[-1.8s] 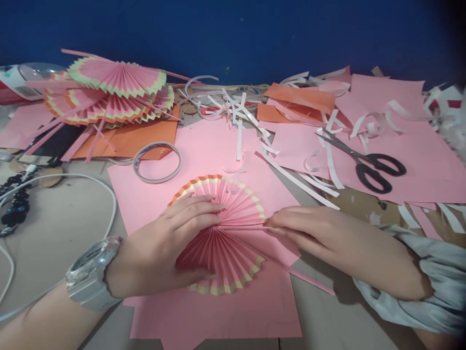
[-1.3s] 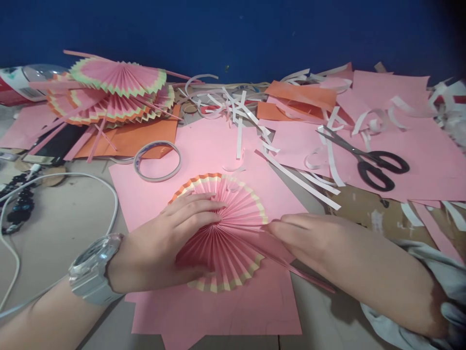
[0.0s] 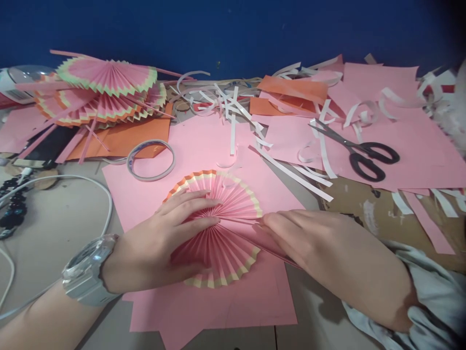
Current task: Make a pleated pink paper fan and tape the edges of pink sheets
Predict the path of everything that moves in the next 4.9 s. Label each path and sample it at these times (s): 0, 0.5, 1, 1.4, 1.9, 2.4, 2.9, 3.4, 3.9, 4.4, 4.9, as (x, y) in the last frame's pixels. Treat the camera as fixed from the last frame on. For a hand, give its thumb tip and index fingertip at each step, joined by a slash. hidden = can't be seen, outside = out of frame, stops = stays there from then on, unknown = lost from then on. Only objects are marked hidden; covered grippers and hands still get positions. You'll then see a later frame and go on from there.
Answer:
left hand: (203, 256)/(222, 220) (202, 254)/(225, 220) (202, 254)/(223, 221) (202, 254)/(225, 221) (219, 230)/(230, 222) (250, 218)/(249, 209) (243, 216)/(248, 213) (242, 216)/(248, 211) (240, 219)/(248, 209) (233, 215)/(248, 210) (235, 214)/(248, 210)
right hand: (285, 233)/(278, 240) (274, 228)/(271, 234) (276, 225)/(267, 231) (272, 224)/(269, 232) (266, 225)/(264, 228) (258, 222)/(265, 224) (261, 223)/(267, 227) (261, 224)/(270, 231) (260, 224)/(267, 230) (259, 219)/(266, 225) (260, 214)/(265, 212)

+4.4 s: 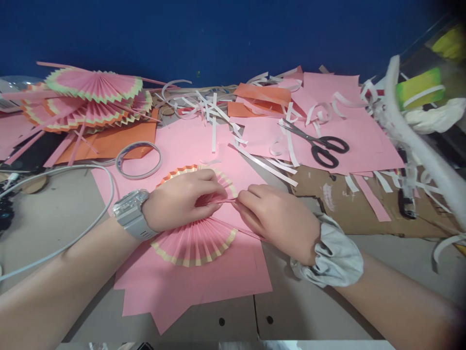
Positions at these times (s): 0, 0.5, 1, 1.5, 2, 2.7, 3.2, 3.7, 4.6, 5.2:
pleated pink paper fan with orange and yellow rim: (200, 222) (200, 223) (199, 220) (203, 210) (199, 210) (198, 211) (199, 212) (199, 211) (201, 211) (207, 214)
left hand: (215, 203)/(228, 198) (217, 202)/(228, 199) (218, 203)/(223, 201) (208, 219)/(211, 184) (202, 224)/(207, 183) (203, 226)/(208, 185) unknown
right hand: (238, 205)/(246, 211) (238, 200)/(244, 199) (237, 198)/(239, 199) (242, 199)/(244, 202) (224, 203)/(227, 206) (216, 205)/(216, 208) (208, 206)/(209, 209) (216, 206)/(218, 212) (245, 205)/(244, 210) (251, 233)/(248, 236)

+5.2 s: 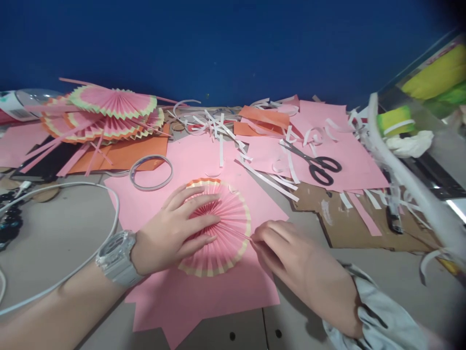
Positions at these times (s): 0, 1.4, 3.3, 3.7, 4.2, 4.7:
pleated pink paper fan with orange and yellow rim: (217, 227) (209, 215) (214, 224) (208, 213) (208, 187) (217, 204)
left hand: (209, 232)/(219, 218) (192, 204)/(199, 201) unknown
right hand: (259, 245)/(256, 248) (261, 217)/(262, 220) (284, 261)/(273, 263) (275, 249)/(268, 250) (244, 217)/(229, 193) (246, 225)/(236, 208)

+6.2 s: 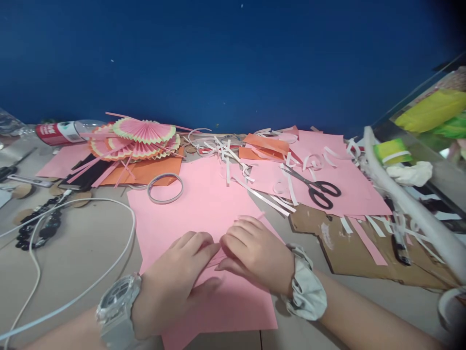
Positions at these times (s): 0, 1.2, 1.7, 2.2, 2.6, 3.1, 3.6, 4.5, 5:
pleated pink paper fan with orange and yellow rim: (218, 255) (219, 241) (218, 247) (218, 242) (211, 247) (95, 161) (106, 150) (127, 130) (127, 130)
left hand: (216, 266)/(222, 253) (203, 243)/(206, 235) (207, 248)/(214, 242) (204, 247)/(208, 235) (213, 255)/(211, 250) (87, 147)/(84, 144) unknown
right hand: (218, 265)/(225, 247) (232, 238)/(233, 234) (224, 248)/(227, 240) (229, 243)/(232, 238) (238, 249)/(222, 235) (254, 237)/(249, 212) (258, 226)/(247, 208) (286, 195)/(288, 192) (247, 207)/(255, 197)

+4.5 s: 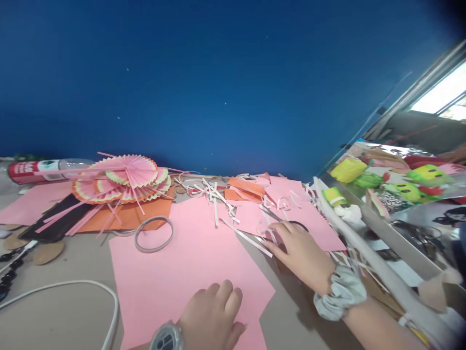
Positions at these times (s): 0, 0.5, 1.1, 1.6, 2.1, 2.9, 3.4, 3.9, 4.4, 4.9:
pink paper sheet: (208, 262) (208, 262) (208, 262) (211, 255) (319, 189) (240, 232) (247, 250) (299, 295) (238, 301) (232, 331)
left hand: (238, 324)/(238, 297) (240, 323)/(238, 296) (242, 313)/(241, 300) (235, 306)/(238, 294) (214, 261)/(216, 260) (187, 253)/(183, 264) (189, 270)/(186, 266) (165, 302)/(148, 271) (198, 256)/(199, 268) (208, 275)/(204, 270)
right hand: (268, 238)/(270, 234) (237, 252)/(243, 240) (247, 255)/(244, 237) (238, 258)/(246, 263) (355, 207)/(346, 204) (284, 238)/(275, 238) (296, 242)/(286, 228) unknown

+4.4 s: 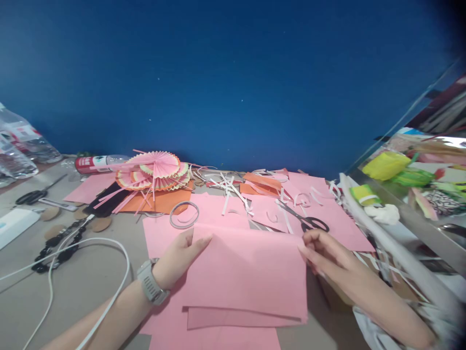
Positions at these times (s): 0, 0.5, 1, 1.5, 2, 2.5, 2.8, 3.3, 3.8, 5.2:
pink paper sheet: (248, 274) (241, 297) (237, 298) (239, 302) (240, 305) (249, 305) (252, 310) (249, 306) stops
left hand: (213, 234)/(214, 245) (221, 252)/(219, 249) (217, 246)/(212, 258) (221, 253)/(219, 264) (218, 249)/(216, 258) (231, 273)/(223, 289) (230, 271)/(218, 281) (227, 266)/(218, 279) (223, 261)/(215, 278) (222, 258)/(209, 276)
right hand: (302, 244)/(303, 245) (227, 252)/(228, 245) (229, 250)/(243, 261) (230, 267)/(251, 268) (231, 264)/(252, 269) (229, 244)/(233, 254) (226, 246)/(236, 257) (225, 244)/(232, 254) (229, 235)/(234, 244) (229, 235)/(233, 244)

